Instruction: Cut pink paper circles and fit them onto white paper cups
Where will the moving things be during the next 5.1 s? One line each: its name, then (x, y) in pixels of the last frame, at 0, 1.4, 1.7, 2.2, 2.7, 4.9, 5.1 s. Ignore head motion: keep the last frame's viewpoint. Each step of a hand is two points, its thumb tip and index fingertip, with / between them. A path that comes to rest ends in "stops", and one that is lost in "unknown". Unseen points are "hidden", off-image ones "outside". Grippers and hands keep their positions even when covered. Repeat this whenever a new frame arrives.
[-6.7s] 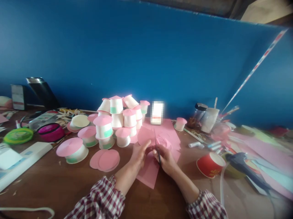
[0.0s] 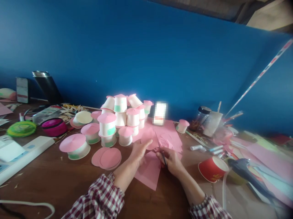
right hand: (156, 153)/(156, 155) (157, 153)/(158, 156) (157, 153)/(158, 157) (157, 153)/(161, 159) (160, 148)/(161, 151) (156, 152)/(156, 152) (156, 152)/(156, 152)

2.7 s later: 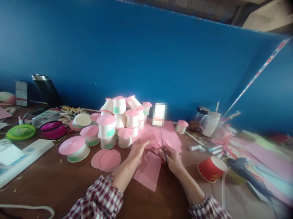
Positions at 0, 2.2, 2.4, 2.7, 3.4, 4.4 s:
scissors: (163, 148) (161, 152) (161, 152) (161, 152) (161, 151) (161, 154)
right hand: (159, 149)/(160, 152) (155, 153)/(155, 153) (155, 153)/(156, 153) (156, 153)/(156, 154) (156, 152)/(157, 155) (155, 155)/(157, 157)

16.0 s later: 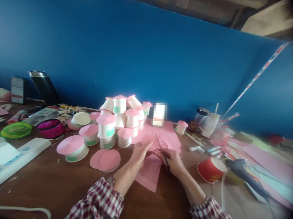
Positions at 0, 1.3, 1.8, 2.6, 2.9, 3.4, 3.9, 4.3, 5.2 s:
scissors: (163, 151) (162, 152) (164, 150) (166, 147) (166, 148) (166, 147) (166, 147) (166, 147) (169, 147)
pink paper circle cutout: (149, 142) (148, 141) (148, 141) (136, 160) (108, 160) stops
pink paper rectangle: (149, 173) (149, 173) (149, 173) (149, 173) (149, 173) (153, 171) (151, 171) (151, 173) (159, 147)
left hand: (153, 141)/(152, 142) (151, 140)/(149, 141) (151, 140)/(149, 140) (136, 160)/(136, 152) (106, 160)/(102, 144) (150, 168)/(143, 161) (152, 170)/(147, 156) (155, 173)/(149, 155) (157, 139)/(155, 139)
right hand: (157, 153)/(160, 159) (157, 154)/(161, 160) (159, 151)/(164, 158) (161, 150)/(162, 147) (161, 149)/(163, 148) unknown

